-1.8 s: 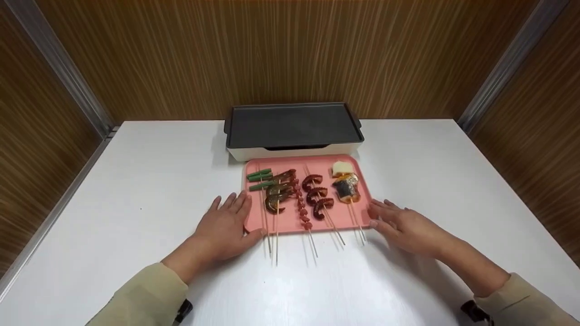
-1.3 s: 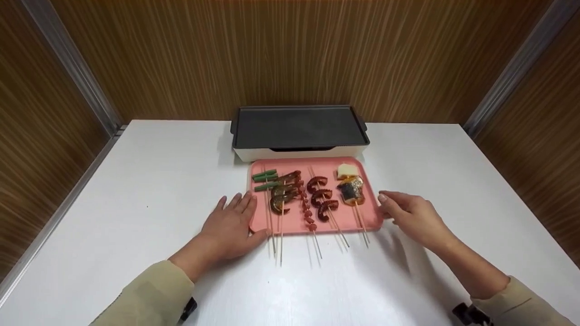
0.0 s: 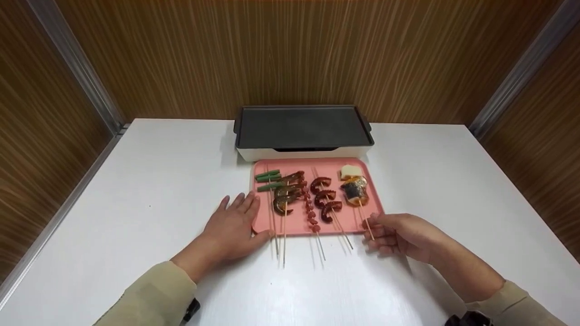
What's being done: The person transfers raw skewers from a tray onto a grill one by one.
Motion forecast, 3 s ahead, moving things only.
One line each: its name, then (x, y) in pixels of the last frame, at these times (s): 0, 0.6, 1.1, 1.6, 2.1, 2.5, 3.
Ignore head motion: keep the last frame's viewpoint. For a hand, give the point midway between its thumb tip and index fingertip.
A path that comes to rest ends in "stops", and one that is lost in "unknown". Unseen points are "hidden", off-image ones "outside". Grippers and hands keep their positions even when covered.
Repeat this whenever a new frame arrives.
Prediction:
fish and tofu skewer: (354, 190) (355, 189) (359, 190) (365, 184) (368, 159) (366, 131) (357, 116)
right hand: (372, 221) (372, 223) (377, 225) (387, 223) (389, 202) (381, 171) (366, 148)

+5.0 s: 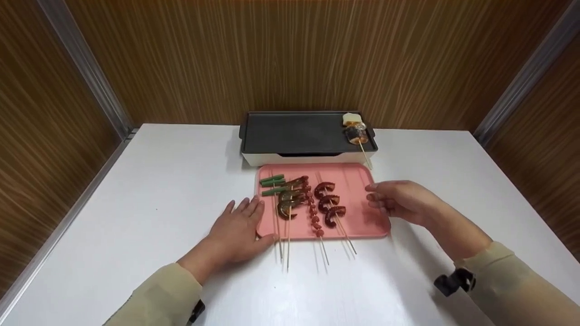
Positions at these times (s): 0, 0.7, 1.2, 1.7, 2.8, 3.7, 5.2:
dark red octopus skewer: (329, 203) (329, 203) (329, 203) (329, 202) (328, 201) (327, 193) (333, 130)
right hand: (372, 187) (368, 230) (363, 230) (355, 232) (345, 237) (349, 237) (347, 170)

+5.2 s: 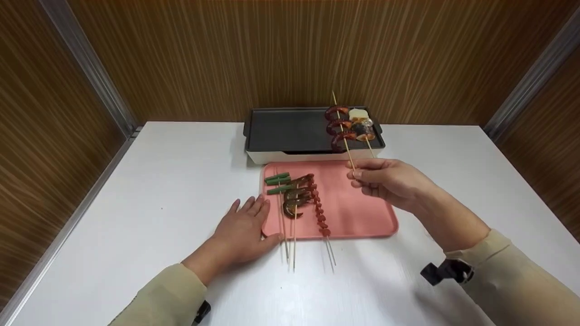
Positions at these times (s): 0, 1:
right hand: (354, 169) (347, 150)

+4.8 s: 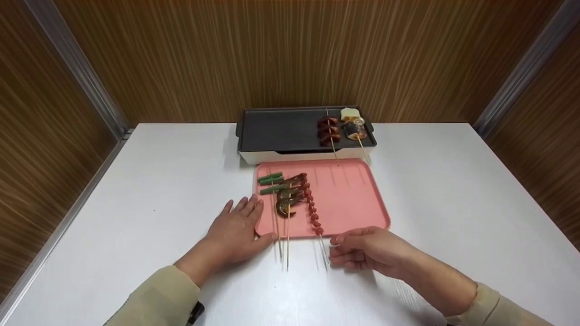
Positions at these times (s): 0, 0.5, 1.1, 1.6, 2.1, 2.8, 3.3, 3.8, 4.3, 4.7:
thin red meat skewer: (311, 205) (311, 205) (311, 205) (312, 205) (316, 203) (319, 195) (320, 187) (319, 159) (315, 130) hidden
right hand: (337, 241) (329, 249) (326, 252) (328, 252) (332, 248) (335, 243) (336, 237) (334, 210) (326, 177) unknown

